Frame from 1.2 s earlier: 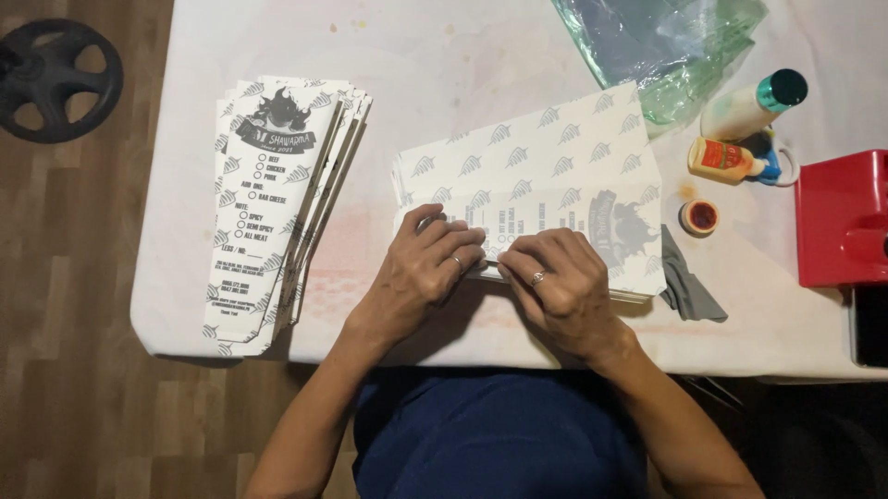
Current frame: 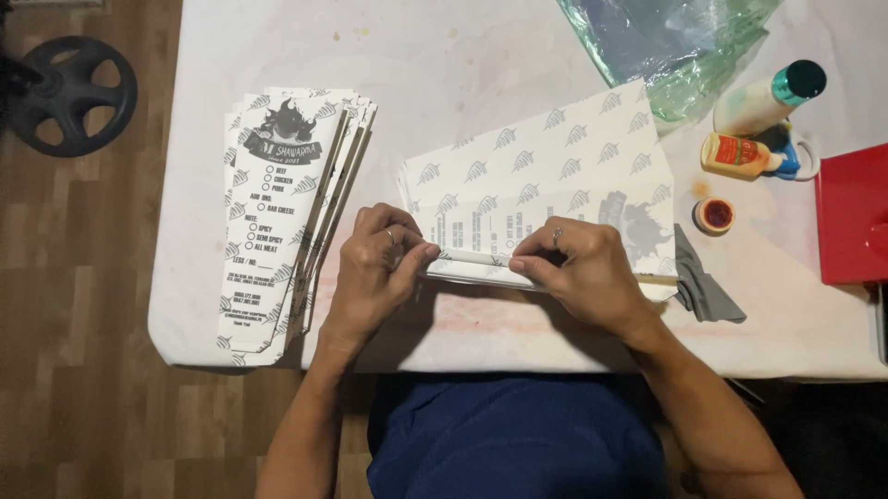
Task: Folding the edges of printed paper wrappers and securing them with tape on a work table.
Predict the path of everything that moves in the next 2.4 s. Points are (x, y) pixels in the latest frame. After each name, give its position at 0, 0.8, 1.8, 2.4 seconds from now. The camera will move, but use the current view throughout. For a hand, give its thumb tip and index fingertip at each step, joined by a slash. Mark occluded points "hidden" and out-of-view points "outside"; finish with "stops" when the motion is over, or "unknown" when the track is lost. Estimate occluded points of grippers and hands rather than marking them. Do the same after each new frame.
left hand: (437, 243)/(421, 253) (454, 274)/(453, 257) (512, 349)/(532, 265) (508, 351)/(547, 266)
right hand: (517, 257)/(516, 250) (518, 261)/(516, 252) (571, 268)/(572, 260) (600, 270)/(614, 265)

